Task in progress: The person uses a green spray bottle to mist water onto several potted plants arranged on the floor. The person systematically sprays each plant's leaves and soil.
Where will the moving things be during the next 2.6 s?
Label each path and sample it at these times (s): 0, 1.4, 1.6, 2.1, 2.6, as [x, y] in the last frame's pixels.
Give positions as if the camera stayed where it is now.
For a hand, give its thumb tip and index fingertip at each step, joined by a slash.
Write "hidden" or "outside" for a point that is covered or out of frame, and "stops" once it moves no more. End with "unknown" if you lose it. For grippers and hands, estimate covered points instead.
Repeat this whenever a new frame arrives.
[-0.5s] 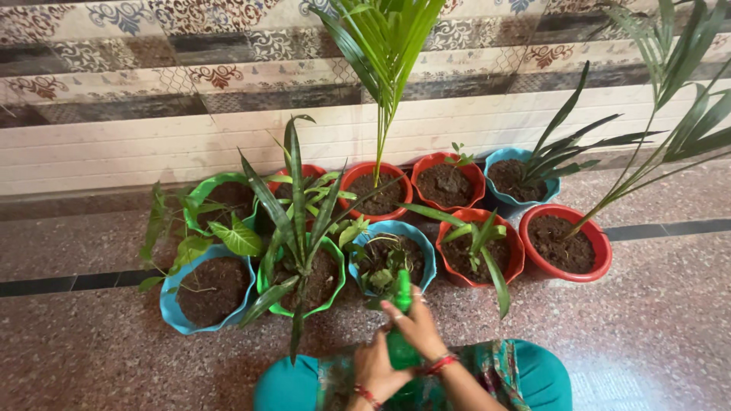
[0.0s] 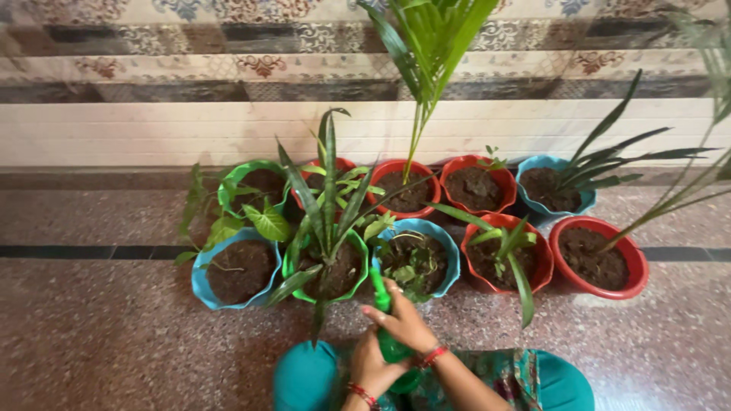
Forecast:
green spray bottle: [393, 336] [280, 287] [254, 317] [239, 309] [242, 340]
left hand: [414, 357]/[386, 321] [290, 273]/[253, 233] [259, 299]/[235, 269] [243, 284]/[224, 261] [246, 312]/[232, 292]
right hand: [364, 310]/[378, 275] [243, 238]/[257, 216] [220, 284]/[239, 247] [213, 281]/[236, 247] [214, 310]/[234, 278]

